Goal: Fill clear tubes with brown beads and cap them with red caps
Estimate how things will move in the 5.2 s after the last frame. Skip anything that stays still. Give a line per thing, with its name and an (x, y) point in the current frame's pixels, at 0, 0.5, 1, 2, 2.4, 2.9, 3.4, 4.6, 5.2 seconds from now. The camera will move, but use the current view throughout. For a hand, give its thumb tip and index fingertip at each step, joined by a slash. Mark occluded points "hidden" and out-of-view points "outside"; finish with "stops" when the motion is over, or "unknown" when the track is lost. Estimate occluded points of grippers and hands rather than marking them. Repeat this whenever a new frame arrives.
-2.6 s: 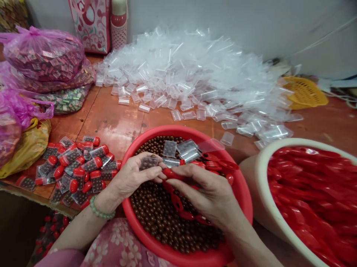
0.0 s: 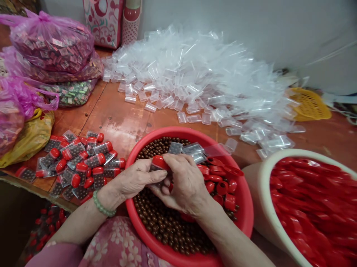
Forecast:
red cap: (160, 162) (157, 164) (156, 179) hidden hidden hidden hidden hidden hidden
clear tube of brown beads: hidden hidden hidden (153, 168) (154, 172) (160, 202) (173, 200) (164, 177) (158, 176)
left hand: (173, 174)/(168, 182) (156, 149)/(161, 177) (154, 162)/(160, 183) (132, 160)/(135, 155) (147, 166)/(151, 165) (157, 196)/(156, 189) (167, 200)/(176, 194) (168, 185)/(169, 179) (167, 180)/(170, 174)
right hand: (152, 178)/(159, 157) (149, 178)/(156, 157) (150, 185)/(154, 170) (156, 174)/(153, 163) (150, 174)/(154, 172) (154, 197)/(158, 197) (158, 193)/(164, 200) (180, 176)/(172, 172) (180, 196)/(167, 191)

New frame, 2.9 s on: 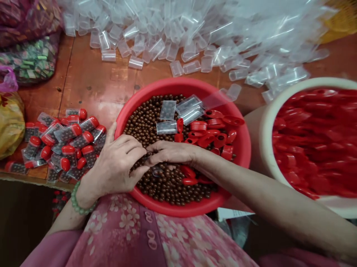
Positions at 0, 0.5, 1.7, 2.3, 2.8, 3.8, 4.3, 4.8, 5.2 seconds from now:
clear tube of brown beads: (152, 168) (165, 163) (151, 143) (144, 143) (144, 141) (145, 139) (147, 141) (147, 139) (145, 131)
red cap: hidden hidden hidden hidden (169, 145) (178, 124) (175, 134) (167, 146) (173, 135)
left hand: (146, 164)/(145, 157) (158, 165)/(167, 158) (156, 151)/(158, 144) (153, 145)/(156, 138) (157, 147)/(156, 136) (166, 148)/(157, 133) (167, 152)/(158, 137) (162, 148)/(157, 135) (160, 138)/(154, 126)
right hand: (146, 165)/(151, 163) (148, 160)/(156, 165) (166, 138)/(158, 136) (172, 158)/(158, 156) (168, 151)/(168, 151) (181, 117)/(168, 112) (179, 134)/(165, 121) (160, 154)/(149, 141) (168, 139)/(157, 130)

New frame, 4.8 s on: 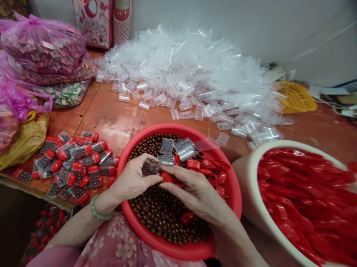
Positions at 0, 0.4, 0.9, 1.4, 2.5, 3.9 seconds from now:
red cap: (168, 177) (173, 169) (177, 174) (184, 169) (179, 162) (180, 158)
left hand: (164, 178)/(160, 166) (162, 169)/(158, 158) (163, 172)/(162, 164) (166, 177)/(166, 168) (167, 177)/(168, 171) (150, 178)/(164, 159)
right hand: (161, 183)/(153, 170) (169, 171)/(160, 162) (169, 176)/(160, 167) (177, 171)/(169, 162) (177, 164)/(179, 152) (176, 160)/(179, 149)

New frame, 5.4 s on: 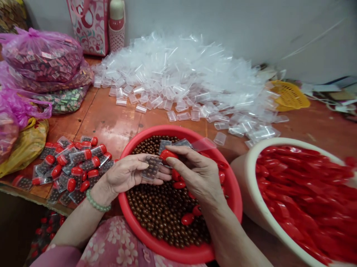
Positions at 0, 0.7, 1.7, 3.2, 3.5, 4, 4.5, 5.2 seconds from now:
clear tube of brown beads: (151, 168) (151, 168) (152, 167) (149, 168) (149, 166) (148, 172) (150, 190) hidden
red cap: (168, 156) (166, 156) (163, 157) (156, 160) (153, 159) (151, 162) hidden hidden
left hand: (150, 166)/(164, 162) (153, 166)/(165, 163) (158, 170)/(165, 165) (161, 175)/(168, 169) (160, 170)/(164, 168) (158, 170)/(167, 169) (154, 165)/(154, 180) (39, 177)/(50, 174)
right hand: (167, 157)/(164, 148) (166, 158)/(161, 149) (163, 158)/(158, 151) (156, 168)/(155, 156) (142, 176)/(152, 149) (144, 176)/(147, 155) (141, 183)/(143, 167) (134, 186)/(126, 170)

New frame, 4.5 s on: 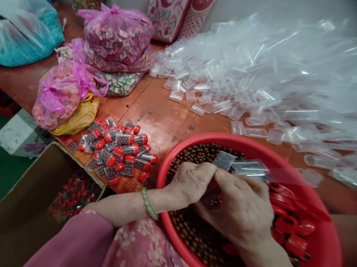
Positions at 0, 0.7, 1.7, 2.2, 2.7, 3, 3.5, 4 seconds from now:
clear tube of brown beads: (211, 195) hidden (80, 151) stops
clear tube of brown beads: (224, 161) (224, 161) hidden hidden (192, 192) (195, 181) (203, 192) (201, 182)
left hand: (215, 171)/(213, 187) (91, 141)/(95, 142) (200, 138)/(204, 135) (191, 210)/(192, 166) (208, 197)/(212, 181) (217, 190)/(221, 187) (229, 205)/(224, 201) (226, 193)/(230, 192)
right hand: (190, 184)/(217, 168) (178, 183)/(179, 164) (216, 156)/(213, 150) (188, 172)/(188, 177) (194, 183)/(189, 186) (209, 171)/(197, 170) (250, 224)/(236, 218) (241, 206)/(233, 207)

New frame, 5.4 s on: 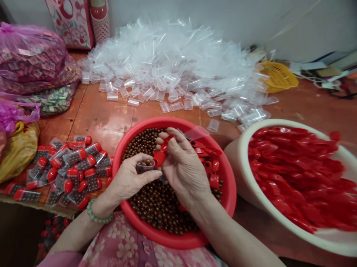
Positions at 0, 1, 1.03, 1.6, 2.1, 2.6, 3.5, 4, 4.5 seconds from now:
clear tube of brown beads: (145, 166) (141, 164) (142, 165) (145, 169) (145, 169) (145, 168) (141, 166) (139, 175) (132, 183)
red cap: (160, 157) (161, 163) (165, 161) (155, 158) (151, 158) (159, 156) (142, 158) (140, 162) (130, 173)
left hand: (163, 173)/(159, 164) (160, 166)/(154, 164) (161, 168)/(155, 166) (165, 176)/(160, 171) (164, 175)/(159, 173) (163, 174)/(159, 172) (155, 168)/(149, 181) (135, 145)/(150, 174) (132, 164)/(139, 170)
right hand: (168, 138)/(169, 131) (161, 166)/(161, 151) (163, 164)/(164, 151) (159, 160)/(152, 153) (157, 162)/(147, 155) (164, 157)/(156, 150) (139, 176)/(138, 150) (139, 178)/(133, 155) (131, 181)/(118, 168)

